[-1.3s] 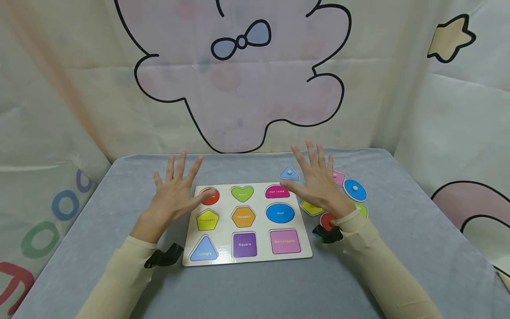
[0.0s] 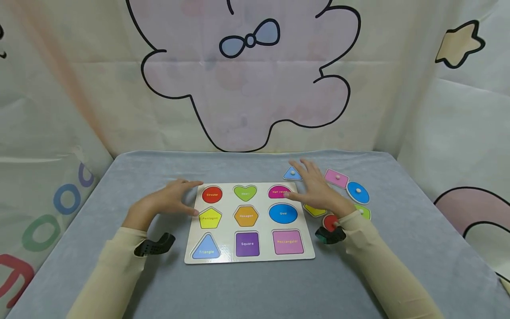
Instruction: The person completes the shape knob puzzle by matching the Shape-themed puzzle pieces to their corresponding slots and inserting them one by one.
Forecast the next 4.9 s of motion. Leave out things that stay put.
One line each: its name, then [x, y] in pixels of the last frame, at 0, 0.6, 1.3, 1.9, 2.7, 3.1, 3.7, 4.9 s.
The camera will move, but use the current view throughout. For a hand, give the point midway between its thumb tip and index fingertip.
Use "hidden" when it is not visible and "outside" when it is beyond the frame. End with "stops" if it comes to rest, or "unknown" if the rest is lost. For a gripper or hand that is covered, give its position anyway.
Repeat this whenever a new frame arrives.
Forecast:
red circle puzzle piece: [331, 223] [331, 223] [331, 223] [331, 223] [335, 225] [335, 225] [332, 215] [294, 201]
right hand: [292, 179] [298, 185] [314, 196] [328, 212] [341, 227] [340, 226] [337, 217] [297, 202]

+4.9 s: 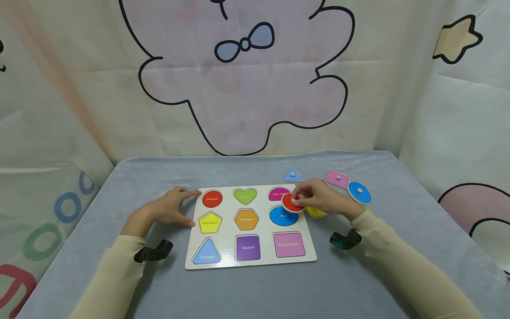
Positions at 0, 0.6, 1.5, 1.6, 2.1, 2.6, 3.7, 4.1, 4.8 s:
red circle puzzle piece: [292, 203] [272, 200] [248, 197] [244, 196] [227, 196] [218, 197] [210, 198] stops
right hand: [296, 204] [275, 201] [251, 198] [247, 197] [230, 197] [220, 197] [212, 199] stops

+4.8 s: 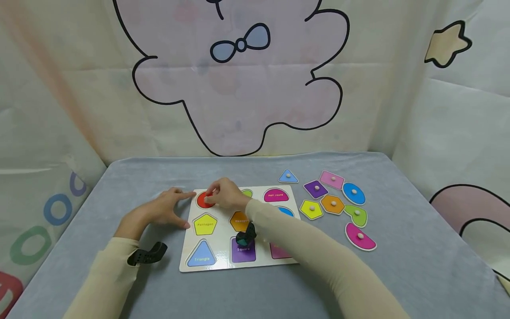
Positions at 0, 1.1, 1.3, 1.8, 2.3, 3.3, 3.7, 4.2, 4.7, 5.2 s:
right hand: [207, 199] [237, 197] [250, 196] [286, 191] [316, 187] [359, 207] [362, 213] [362, 214] [363, 213] [366, 211]

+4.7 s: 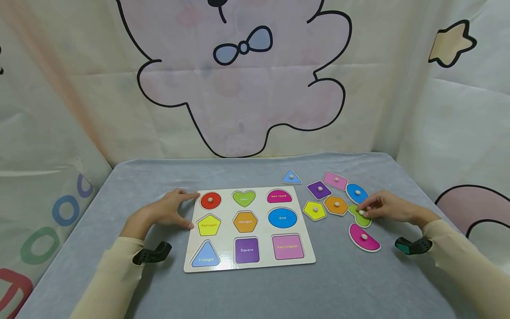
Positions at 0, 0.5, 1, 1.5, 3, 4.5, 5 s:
green heart puzzle piece: [360, 215] [362, 212] [357, 206] [341, 195] [301, 192] [270, 192] [258, 193]
right hand: [366, 214] [369, 212] [363, 205] [347, 196] [308, 191] [277, 192] [264, 193]

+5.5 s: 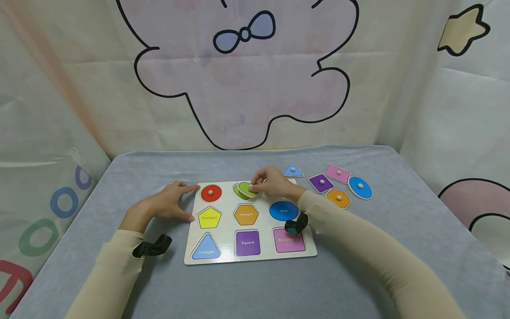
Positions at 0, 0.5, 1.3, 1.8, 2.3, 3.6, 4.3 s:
right hand: [253, 189] [249, 190] [247, 192] [248, 193] [247, 189] [275, 179] [308, 171]

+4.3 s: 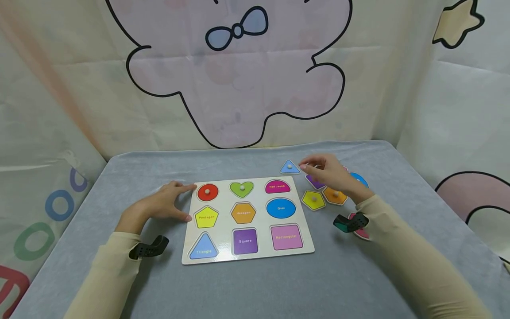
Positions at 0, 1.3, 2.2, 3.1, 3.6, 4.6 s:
magenta half-circle puzzle piece: [360, 229] [360, 229] [366, 229] [342, 205] [327, 195] [314, 189]
right hand: [304, 168] [354, 212] [369, 228] [347, 202] [333, 193] [319, 187]

